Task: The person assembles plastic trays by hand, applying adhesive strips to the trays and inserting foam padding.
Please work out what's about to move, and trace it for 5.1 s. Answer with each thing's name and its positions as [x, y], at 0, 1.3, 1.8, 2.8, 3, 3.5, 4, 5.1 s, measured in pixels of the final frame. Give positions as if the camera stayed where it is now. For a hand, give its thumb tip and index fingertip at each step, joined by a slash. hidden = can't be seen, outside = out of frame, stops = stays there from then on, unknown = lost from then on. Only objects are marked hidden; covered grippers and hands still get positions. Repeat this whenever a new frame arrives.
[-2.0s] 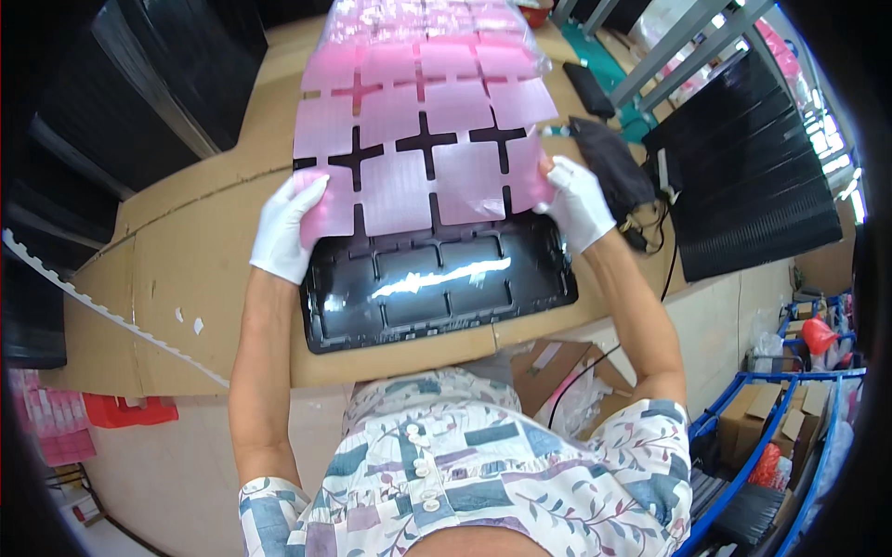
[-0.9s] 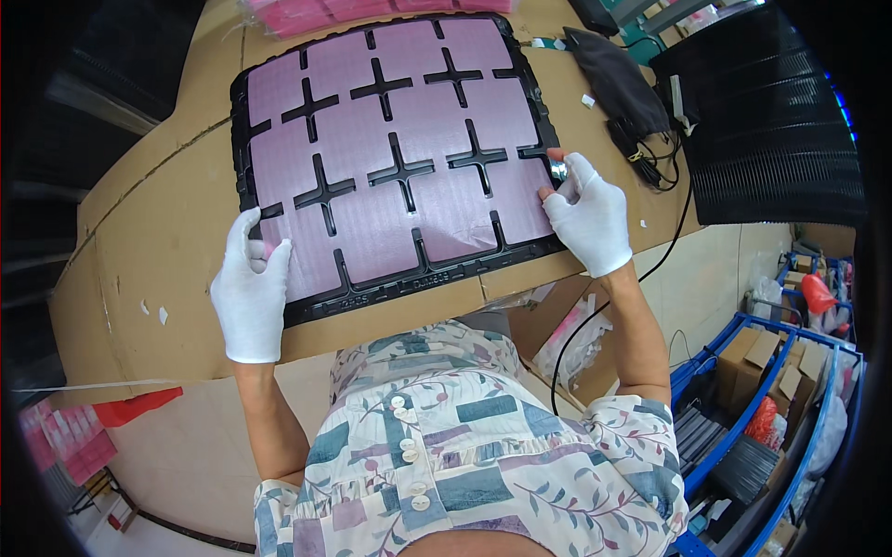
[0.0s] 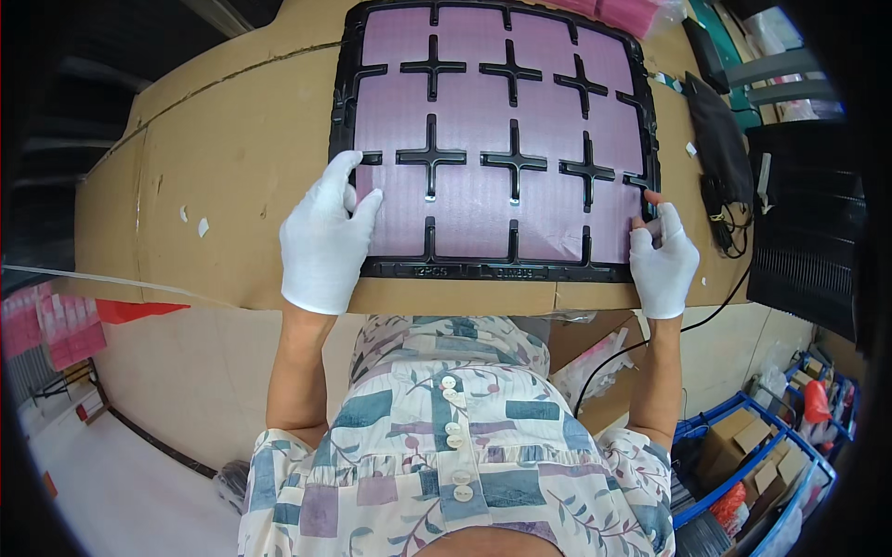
left hand: [373, 199]/[356, 165] [419, 302]/[403, 210] [504, 301]/[516, 219] [471, 296]/[479, 224] [460, 305]/[468, 236] [520, 319]/[552, 258] [552, 252]/[559, 164] [453, 101]/[403, 33]
right hand: [639, 222]/[646, 198] [593, 294]/[619, 234] [545, 285]/[561, 225] [584, 272]/[597, 242] [565, 294]/[578, 260] [612, 267]/[612, 248] [623, 172]/[626, 149] [605, 103]/[621, 69]

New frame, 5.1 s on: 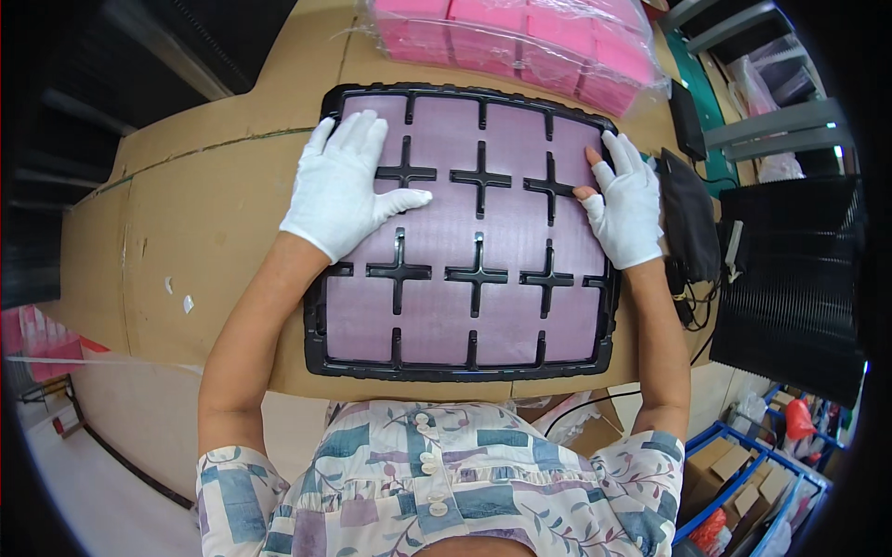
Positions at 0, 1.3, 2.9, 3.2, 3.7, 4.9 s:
pink foam sheet with cross-shaped cutouts: [479, 226] [475, 213] [488, 228] [475, 202] [468, 213] [652, 151]
black plastic tray with cross-shaped dividers: [479, 230] [479, 230] [479, 230] [479, 230] [479, 230] [724, 182]
left hand: [422, 197]/[376, 120] [486, 195]/[462, 122] [417, 324]/[391, 267] [466, 195]/[439, 134] [435, 170]/[416, 125] [250, 164]/[306, 150]
right hand: [574, 189]/[593, 150] [500, 164]/[505, 120] [550, 327]/[580, 284] [505, 193]/[524, 143] [503, 212]/[515, 159] [679, 518]/[676, 509]

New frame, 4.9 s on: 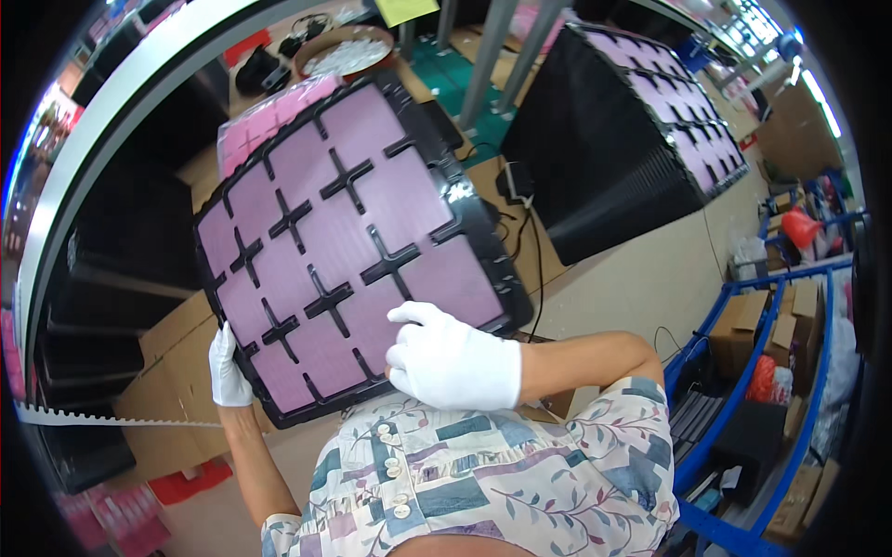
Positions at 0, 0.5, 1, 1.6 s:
pink foam sheet with cross-shaped cutouts: [307, 256] [662, 107] [693, 103] [681, 96]
black plastic tray with cross-shaped dividers: [309, 259] [662, 111] [691, 105] [679, 98]
left hand: [229, 322]/[242, 309] [538, 112]/[537, 111] [559, 122]/[560, 135] [378, 186]/[393, 184]
right hand: [425, 378]/[415, 373] [715, 244]/[718, 220] [675, 189]/[689, 165] [689, 173]/[683, 153]

